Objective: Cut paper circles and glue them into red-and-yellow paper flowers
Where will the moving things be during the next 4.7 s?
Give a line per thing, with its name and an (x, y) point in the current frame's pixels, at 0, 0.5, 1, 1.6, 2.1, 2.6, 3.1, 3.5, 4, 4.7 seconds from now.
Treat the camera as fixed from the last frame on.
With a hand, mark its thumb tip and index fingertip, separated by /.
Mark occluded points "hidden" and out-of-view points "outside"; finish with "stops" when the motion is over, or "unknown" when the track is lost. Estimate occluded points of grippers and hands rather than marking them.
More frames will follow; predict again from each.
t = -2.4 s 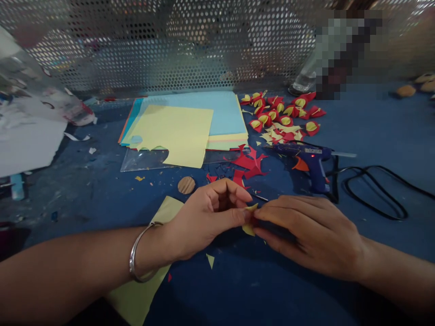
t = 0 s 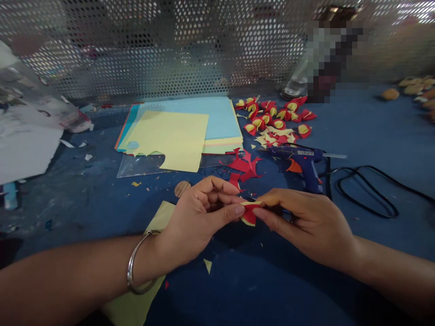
folded red-and-yellow paper petal: (249, 213) (252, 211) (248, 210) (250, 207) (252, 207) (254, 207) (255, 207) (253, 209) (274, 239) (259, 221)
left hand: (258, 212)/(235, 194) (255, 205)/(245, 206) (261, 211)/(239, 214) (259, 211)/(240, 215) (264, 223)/(246, 215) (259, 213)/(248, 220) (262, 214)/(248, 218) (259, 211)/(247, 215) (276, 243)/(279, 258) (256, 221)/(260, 231)
right hand: (256, 209)/(256, 214) (260, 206)/(257, 211) (255, 209)/(254, 214) (256, 208)/(254, 215) (259, 207)/(253, 211) (256, 206)/(257, 211) (257, 210)/(258, 214) (266, 214)/(264, 221) (267, 225)/(279, 241) (294, 166)/(313, 171)

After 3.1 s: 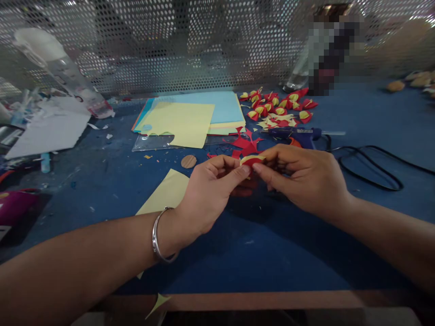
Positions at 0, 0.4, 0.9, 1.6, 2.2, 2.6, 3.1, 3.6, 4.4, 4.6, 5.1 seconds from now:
folded red-and-yellow paper petal: (251, 162) (250, 162) (267, 179) (253, 162) (251, 162) (251, 159) (244, 154) (245, 148) (237, 142) stops
blue hot glue gun: (303, 137) (303, 137) (303, 137) (303, 137) (301, 134) (304, 121) (313, 110) (315, 111) (321, 112) (315, 113) (317, 117)
left hand: (257, 164)/(246, 171) (255, 163)/(244, 172) (267, 178)/(269, 189) (250, 164)/(253, 170) (246, 164)/(249, 170) (247, 163)/(248, 166) (240, 158)/(244, 157) (240, 154)/(243, 156) (235, 150)/(231, 150) (235, 149)/(231, 149) (234, 152)/(234, 151)
right hand: (254, 165)/(255, 172) (261, 160)/(260, 174) (261, 168)/(273, 188) (294, 141)/(313, 146) (298, 146)/(307, 140) (304, 141)/(309, 135) (302, 133)/(323, 138) (299, 138)/(319, 141) (300, 149)/(300, 149) (297, 151)/(306, 153) (298, 148)/(317, 160)

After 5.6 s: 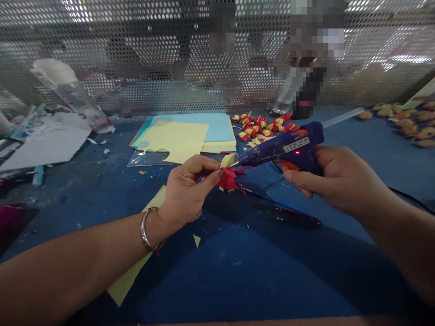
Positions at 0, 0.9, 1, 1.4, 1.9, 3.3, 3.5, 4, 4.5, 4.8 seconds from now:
folded red-and-yellow paper petal: (228, 165) (227, 164) (226, 164) (225, 163) (226, 163) (228, 166) (229, 169) (245, 186) (237, 195) (243, 194)
blue hot glue gun: (293, 147) (294, 147) (294, 147) (294, 146) (294, 147) (279, 150) (278, 153) (277, 160) stops
left hand: (225, 173)/(223, 172) (223, 173)/(221, 172) (223, 173)/(221, 172) (223, 171)/(221, 171) (224, 170)/(220, 170) (232, 171)/(224, 174) (234, 173)/(225, 176) (251, 193)/(239, 193) (249, 198)/(241, 193) (250, 202)/(245, 191)
right hand: (283, 173)/(294, 180) (286, 172)/(301, 187) (286, 172)/(301, 186) (287, 171)/(302, 187) (288, 170)/(301, 184) (270, 158)/(276, 169) (273, 159)/(289, 170) (252, 187)/(247, 190) (248, 201)/(242, 201) (253, 193)/(247, 199)

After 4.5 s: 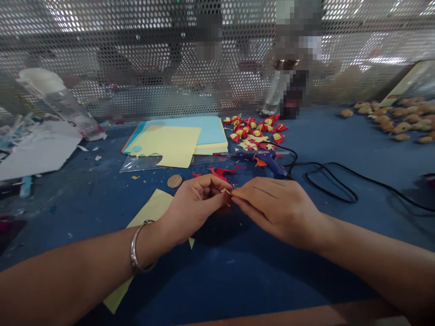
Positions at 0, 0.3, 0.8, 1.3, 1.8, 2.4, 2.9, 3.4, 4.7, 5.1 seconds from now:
left hand: (239, 196)/(232, 192) (240, 200)/(235, 190) (235, 191)/(226, 196) (239, 195)/(225, 206) (240, 197)/(231, 198) (239, 182)/(228, 191) (237, 184)/(228, 188) (243, 192)/(228, 190) (231, 203)/(235, 182) (229, 198)/(231, 188)
right hand: (238, 200)/(233, 200) (243, 192)/(238, 198) (240, 194)/(235, 198) (241, 193)/(244, 203) (243, 190)/(242, 195) (237, 198)/(238, 199) (237, 195)/(238, 196) (239, 194)/(235, 197) (247, 189)/(248, 198) (251, 177)/(253, 185)

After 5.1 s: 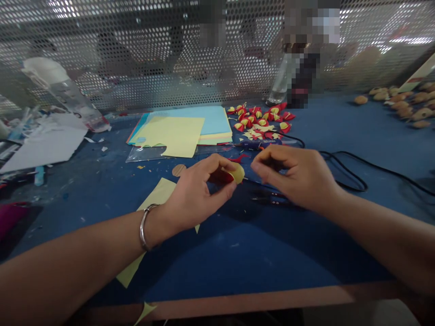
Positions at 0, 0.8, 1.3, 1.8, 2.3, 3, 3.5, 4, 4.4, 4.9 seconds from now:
folded red-and-yellow paper petal: (235, 174) (225, 171) stops
blue hot glue gun: (271, 145) (271, 140) (279, 127) (272, 138) (270, 145) (270, 148) (270, 149) (271, 148) (270, 147) (274, 145)
left hand: (233, 185)/(235, 175) (228, 181)/(223, 169) (223, 177)/(218, 163) stops
right hand: (255, 164)/(258, 172) (266, 149)/(280, 154) (277, 145)/(284, 140) (269, 160)/(273, 153) (263, 169)/(273, 158) (263, 168)/(270, 157) (264, 168)/(269, 159) (264, 169)/(269, 158) (263, 168)/(269, 158) (262, 167)/(281, 171)

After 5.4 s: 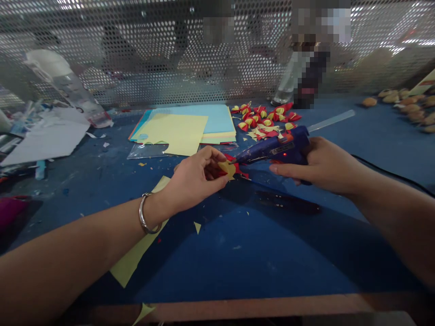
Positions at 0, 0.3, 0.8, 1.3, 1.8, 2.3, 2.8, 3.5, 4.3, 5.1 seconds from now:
folded red-and-yellow paper petal: (227, 169) (228, 169) (227, 168) (227, 167) (227, 167) (227, 167) (229, 163) (233, 164) (236, 170) (240, 172)
blue hot glue gun: (282, 147) (282, 147) (282, 147) (283, 147) (283, 146) (283, 146) (284, 137) (283, 140) (280, 149) (280, 149)
left hand: (228, 180)/(223, 165) (228, 180)/(224, 165) (228, 179)/(223, 164) (229, 179)/(223, 163) (228, 178)/(223, 163) (228, 178)/(223, 165) (232, 175)/(223, 160) (235, 165)/(228, 163) (235, 169)/(229, 167) (239, 178)/(233, 176)
right hand: (268, 168)/(289, 175) (267, 169)/(290, 176) (268, 169)/(289, 174) (268, 168)/(287, 174) (264, 168)/(291, 178) (266, 166)/(291, 177) (269, 159)/(283, 165) (271, 143)/(275, 157) (241, 183)/(243, 186) (243, 181)/(246, 188)

